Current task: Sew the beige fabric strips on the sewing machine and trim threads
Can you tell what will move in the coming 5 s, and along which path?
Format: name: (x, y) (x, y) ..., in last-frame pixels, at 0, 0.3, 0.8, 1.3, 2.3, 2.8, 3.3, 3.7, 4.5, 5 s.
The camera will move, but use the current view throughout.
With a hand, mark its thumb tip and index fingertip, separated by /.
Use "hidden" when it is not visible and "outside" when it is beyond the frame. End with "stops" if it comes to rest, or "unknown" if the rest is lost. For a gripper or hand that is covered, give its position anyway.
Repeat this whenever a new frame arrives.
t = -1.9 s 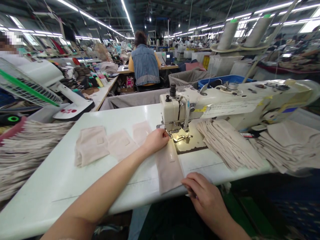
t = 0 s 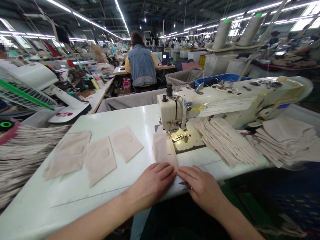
beige fabric piece with tab: (165, 153) (163, 147) (163, 139) (160, 133) (157, 125) (156, 124) stops
beige fabric piece with tab: hidden hidden hidden hidden (230, 130) (269, 143) (206, 152) (200, 142) (178, 165) (170, 166)
thread snips: (186, 185) (183, 177) (181, 168) (239, 144) (246, 136) (285, 166) (238, 173) (229, 183) (214, 169) (197, 189)
left hand: (171, 183)/(177, 174) (170, 176)/(176, 168) (170, 166)/(175, 160) (167, 155)/(173, 152) (163, 141)/(170, 140) (163, 141)/(169, 138) (154, 143)/(157, 141) (167, 139)/(170, 150) (169, 141)/(167, 142) (165, 139)/(166, 142)
right hand: (193, 184)/(176, 174) (191, 176)/(175, 167) (190, 167)/(174, 160) (232, 141)/(231, 138) (243, 135)/(243, 134) (289, 147)/(290, 147) (220, 164)/(221, 166) (214, 171)/(213, 168) (202, 170)/(200, 170) (192, 186)/(186, 184)

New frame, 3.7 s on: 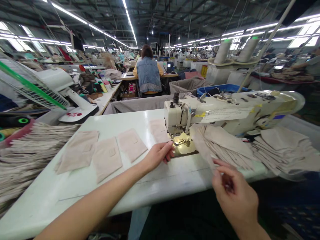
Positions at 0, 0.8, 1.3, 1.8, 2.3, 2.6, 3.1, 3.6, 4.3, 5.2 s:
beige fabric piece with tab: (202, 145) (181, 167) (173, 168) (171, 166) (171, 166) (171, 165) (170, 164) (169, 159) (167, 143) (164, 136)
thread snips: (228, 183) (215, 172) (198, 190) (190, 188) (189, 187) (189, 188) (186, 186) (188, 193) (181, 167) (176, 154)
left hand: (172, 141)/(173, 152) (173, 143)/(171, 145) (169, 142)/(169, 145) (168, 140)/(168, 143) (168, 140)/(167, 142) (168, 140)/(167, 142) (167, 138)/(165, 137) (174, 191)/(182, 183) (174, 167)/(177, 163) (172, 155)/(175, 151)
right hand: (214, 172)/(214, 169) (203, 172)/(201, 173) (193, 187)/(188, 185) (195, 189)/(185, 186) (195, 189)/(184, 187) (195, 190)/(184, 187) (195, 188)/(183, 186) (199, 194)/(180, 179) (187, 166)/(176, 162) (181, 153)/(174, 150)

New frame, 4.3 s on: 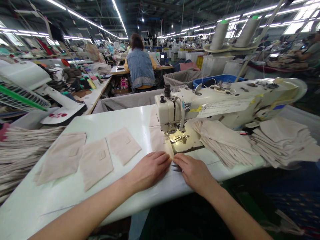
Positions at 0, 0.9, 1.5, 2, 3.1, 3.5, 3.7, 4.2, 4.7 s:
beige fabric piece with tab: (161, 143) (158, 134) (157, 132) (156, 128) (154, 127) (149, 144) (150, 142) (132, 178) (129, 190)
thread snips: (177, 167) (172, 153) (171, 152) (172, 154) (177, 156) (180, 156) (182, 158) (163, 157) (145, 152)
left hand: (170, 168)/(173, 163) (167, 156)/(171, 150) (165, 151)/(169, 147) (165, 146)/(168, 142) (164, 145)/(167, 137) (143, 132)/(137, 133) (145, 133)/(142, 133) (130, 156)/(128, 147) (126, 168)/(125, 155)
right hand: (184, 165)/(172, 162) (177, 151)/(170, 149) (175, 149)/(169, 145) (179, 153)/(171, 148) (184, 158)/(175, 151) (185, 158)/(177, 151) (182, 157)/(177, 151) (164, 153)/(163, 159) (146, 155)/(151, 152)

